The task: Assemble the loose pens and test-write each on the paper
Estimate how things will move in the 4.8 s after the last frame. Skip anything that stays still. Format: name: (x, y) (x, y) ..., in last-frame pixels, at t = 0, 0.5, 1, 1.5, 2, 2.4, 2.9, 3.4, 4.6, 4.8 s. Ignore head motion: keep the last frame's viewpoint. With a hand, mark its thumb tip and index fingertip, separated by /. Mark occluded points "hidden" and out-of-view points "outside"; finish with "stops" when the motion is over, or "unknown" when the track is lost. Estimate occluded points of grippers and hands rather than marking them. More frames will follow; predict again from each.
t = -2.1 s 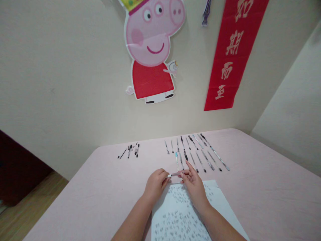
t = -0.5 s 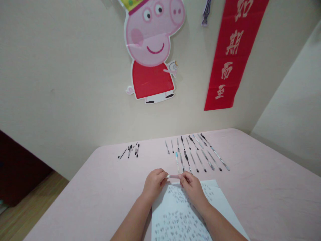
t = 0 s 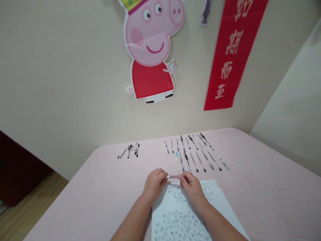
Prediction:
white pen with pink grip: (169, 177) (169, 177) (171, 176) (172, 176) (171, 174) (174, 175) (193, 186) (183, 182) (182, 184) (181, 184)
left hand: (166, 178)/(169, 178) (165, 177)/(169, 178) (171, 179)/(173, 177) (170, 178)/(171, 179) (171, 177)/(170, 180) (173, 178)/(172, 182) (169, 183)/(175, 181) (169, 188)/(172, 186) stops
right hand: (179, 175)/(180, 184) (178, 174)/(179, 183) (182, 171)/(179, 169) (182, 171)/(180, 173) (183, 170)/(183, 166) (180, 178)/(175, 169) (182, 175)/(182, 168) (170, 187)/(172, 193) (176, 193)/(173, 195) (175, 192)/(173, 195)

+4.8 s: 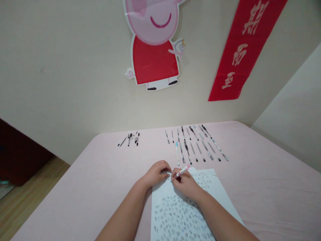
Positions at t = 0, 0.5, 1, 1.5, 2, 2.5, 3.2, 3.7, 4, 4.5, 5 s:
white pen with pink grip: (181, 172) (181, 171) (181, 171) (181, 172) (184, 169) (182, 177) (179, 177) (169, 157) (173, 155) stops
left hand: (168, 175)/(171, 173) (168, 175)/(171, 173) (167, 175)/(171, 173) (167, 175)/(171, 174) (168, 175)/(172, 174) (162, 167)/(167, 166) (181, 177)/(183, 177) (168, 160)/(171, 161) (173, 159)/(175, 160) (175, 160)/(176, 157) (161, 161)/(162, 162)
right hand: (175, 179)/(173, 181) (175, 181)/(173, 182) (175, 179)/(174, 181) (176, 181)/(174, 183) (175, 176)/(174, 178) (175, 172)/(171, 163) (178, 171)/(174, 157) (182, 166)/(178, 157) (182, 166)/(178, 156) (182, 168)/(176, 160) (179, 181)/(173, 183)

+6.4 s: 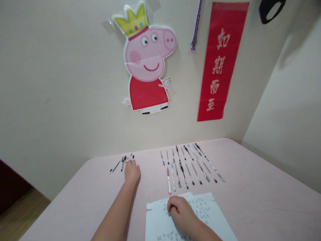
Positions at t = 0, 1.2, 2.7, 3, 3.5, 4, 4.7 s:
clear pen barrel with black grip: (133, 161) (147, 175) (153, 181) stops
thin black ink refill: (131, 157) (147, 170) (155, 173) (165, 182) (172, 183) (172, 183) (179, 176)
left hand: (137, 165)/(134, 161) (144, 184)/(150, 178) (153, 175)/(155, 175) (163, 186)/(167, 184) (158, 182)/(159, 179) (155, 181)/(157, 182) (156, 179)/(160, 179)
right hand: (175, 210)/(168, 213) (174, 211)/(167, 214) (175, 210)/(167, 211) (174, 202)/(166, 183) (175, 201)/(168, 182) (175, 200)/(169, 183) (183, 186)/(187, 171)

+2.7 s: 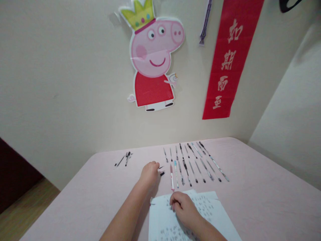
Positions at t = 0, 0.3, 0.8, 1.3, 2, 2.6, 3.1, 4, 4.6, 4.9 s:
clear pen barrel with black grip: (157, 177) (157, 177) (157, 177) (156, 178) (158, 176) (161, 179) (160, 179) (170, 181) (174, 183) (174, 182)
thin black ink refill: (159, 169) (170, 178) (177, 179) (177, 179) (184, 173) (186, 174) (183, 174) (174, 174) hidden hidden
left hand: (156, 171)/(159, 171) (167, 182)/(171, 180) (161, 177)/(162, 175) (158, 177)/(160, 178) (160, 175)/(163, 175) (160, 180)/(164, 180) (159, 180)/(164, 179) (173, 180)/(173, 179) (175, 178)/(174, 177) (144, 162)/(146, 159)
right hand: (178, 205)/(170, 206) (177, 198)/(170, 179) (178, 197)/(172, 178) (178, 196)/(172, 179) (187, 183)/(191, 169) (187, 183)/(191, 169) (186, 185)/(189, 169) (179, 190)/(173, 181) (173, 191)/(172, 192) (173, 190)/(173, 193)

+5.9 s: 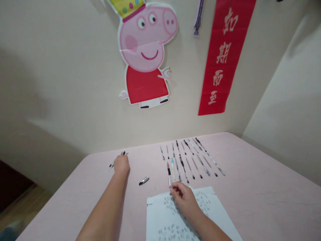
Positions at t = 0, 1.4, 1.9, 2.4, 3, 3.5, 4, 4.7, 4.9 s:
clear pen barrel with black grip: (171, 180) (171, 181) (167, 183) (166, 187) (167, 184) (168, 184) (166, 182) stops
small silver pen tip cone: hidden (154, 165) (154, 169) (155, 170) (156, 174) (157, 174) (155, 172) stops
left hand: (126, 159)/(127, 159) (155, 166)/(155, 164) (155, 170)/(154, 169) (155, 170)/(155, 169) (157, 172)/(157, 171) (157, 173)/(158, 172) (156, 171)/(157, 170) stops
right hand: (171, 190)/(171, 192) (170, 190)/(171, 193) (170, 192)/(168, 192) (170, 195)/(167, 194) (171, 190)/(167, 186) (171, 187)/(170, 192) (172, 186)/(173, 197) (171, 187)/(173, 191) (172, 186)/(172, 192)

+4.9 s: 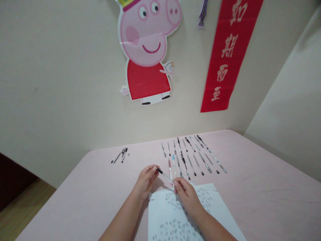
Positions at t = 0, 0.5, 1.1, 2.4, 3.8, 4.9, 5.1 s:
clear pen barrel with black grip: (168, 178) (168, 179) (168, 180) (170, 197) (186, 195) (194, 205) (194, 205)
left hand: (157, 168)/(157, 167) (157, 168)/(157, 167) (160, 170)/(160, 169) (169, 186)/(171, 190) (163, 188)/(167, 191) (166, 195)/(168, 193) (165, 198)/(171, 198)
right hand: (174, 182)/(174, 188) (172, 185)/(172, 187) (172, 186)/(173, 192) (174, 188)/(169, 177) (179, 205)/(175, 205) (186, 214)/(182, 215) (185, 214)/(182, 215)

